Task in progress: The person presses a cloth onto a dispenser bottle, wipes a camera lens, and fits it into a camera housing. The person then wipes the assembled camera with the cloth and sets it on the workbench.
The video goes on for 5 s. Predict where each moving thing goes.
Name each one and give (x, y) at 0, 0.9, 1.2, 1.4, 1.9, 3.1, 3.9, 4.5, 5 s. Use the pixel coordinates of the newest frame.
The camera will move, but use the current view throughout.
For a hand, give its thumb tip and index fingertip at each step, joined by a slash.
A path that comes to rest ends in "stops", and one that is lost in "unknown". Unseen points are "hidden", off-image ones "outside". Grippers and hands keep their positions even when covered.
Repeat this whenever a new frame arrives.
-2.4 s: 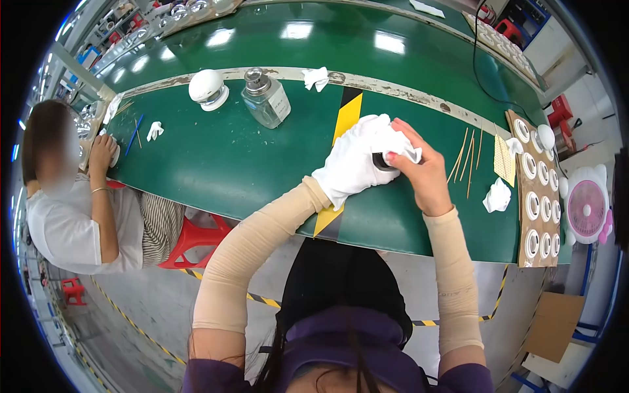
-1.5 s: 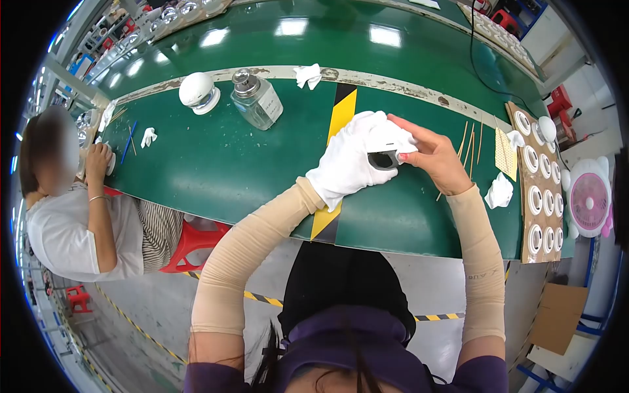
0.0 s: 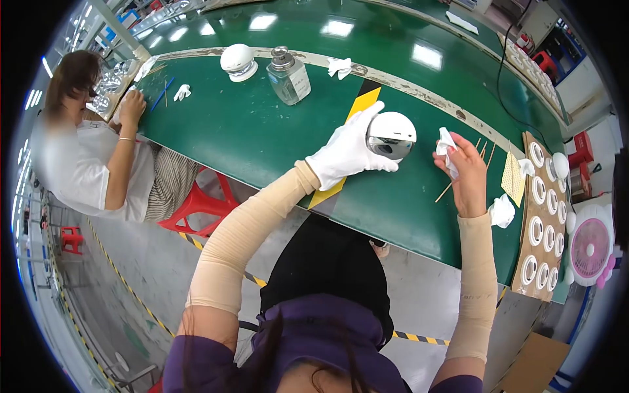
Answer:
white wiping cloth: (446, 150) (429, 140) (422, 136) (418, 134) (426, 140) stops
left hand: (393, 169)/(378, 104) (391, 165)/(387, 108) (394, 166)/(387, 107) (391, 165)/(393, 109) (389, 166)/(400, 111) stops
right hand: (450, 147)/(447, 134) (408, 140)/(411, 124) (397, 144)/(407, 125) (403, 151)/(413, 129) (435, 144)/(439, 126) (465, 162)/(468, 155) (438, 382)/(374, 330) unknown

